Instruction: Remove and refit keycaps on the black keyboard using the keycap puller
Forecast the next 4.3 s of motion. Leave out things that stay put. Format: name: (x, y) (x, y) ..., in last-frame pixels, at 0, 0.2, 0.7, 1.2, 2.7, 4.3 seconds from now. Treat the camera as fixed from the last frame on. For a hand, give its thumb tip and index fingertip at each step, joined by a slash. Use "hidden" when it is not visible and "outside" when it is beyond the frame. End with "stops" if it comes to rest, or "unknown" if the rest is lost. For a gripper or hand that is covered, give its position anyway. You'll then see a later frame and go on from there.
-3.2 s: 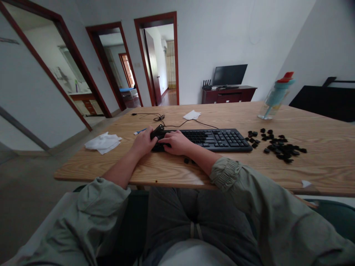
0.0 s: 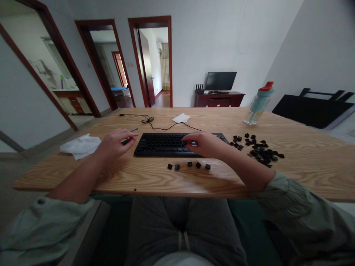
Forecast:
left hand: (137, 139)/(139, 136) (165, 144)/(170, 141) (152, 149)/(152, 149) (154, 150)/(155, 150) (148, 151)/(155, 149) (128, 139)/(127, 136)
right hand: (187, 145)/(181, 141) (171, 142)/(165, 143) (186, 141)/(182, 138) (192, 141)/(188, 140) (193, 143)/(190, 143) (186, 135)/(186, 138)

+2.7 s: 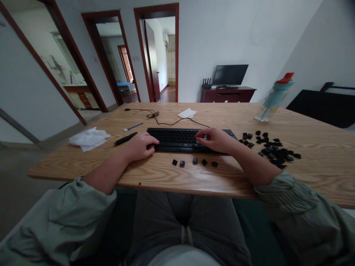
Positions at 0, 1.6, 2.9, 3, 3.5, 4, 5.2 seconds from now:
black keycap puller: (126, 139) (131, 130) (171, 127) (170, 128) (171, 138) (174, 139) (169, 149)
left hand: (153, 146)/(160, 144) (133, 134)/(132, 130) (153, 144)/(157, 143) (153, 145)/(157, 144) (155, 146)/(154, 149) (155, 145)/(156, 149) (155, 148)/(157, 151)
right hand: (199, 140)/(196, 140) (193, 131)/(192, 134) (161, 134)/(167, 139) (161, 135)/(166, 140) (163, 144)/(162, 141) (164, 143)/(164, 141) (164, 152)/(161, 149)

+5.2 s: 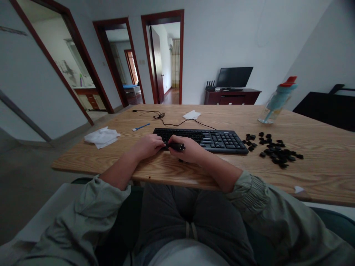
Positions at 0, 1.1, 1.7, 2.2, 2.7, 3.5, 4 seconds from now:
black keycap puller: (176, 146) (195, 120) (204, 117) (208, 119) stops
black keycap: hidden (152, 155) (149, 145) hidden hidden hidden hidden
left hand: (162, 146)/(164, 149) (161, 137)/(163, 137) (156, 149)/(157, 147) (155, 143)/(159, 142) (155, 143)/(158, 140) (159, 145)/(161, 141) (159, 143)/(161, 142)
right hand: (171, 149)/(169, 146) (184, 122)/(185, 122) (191, 119)/(192, 119) (197, 121)/(197, 120) stops

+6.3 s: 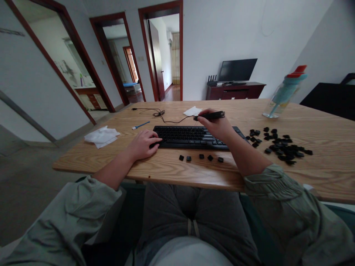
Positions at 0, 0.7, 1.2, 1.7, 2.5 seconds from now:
black keycap puller: (211, 115) (170, 125) (173, 127) (172, 134) (192, 116)
left hand: (158, 145)/(162, 141) (158, 141)/(160, 139) (157, 141)/(160, 140) (157, 142)/(160, 144) (153, 137)/(155, 135)
right hand: (198, 118)/(198, 117) (162, 129)/(161, 128) (164, 131)/(165, 133) (164, 138)/(164, 137) (177, 120)/(176, 121)

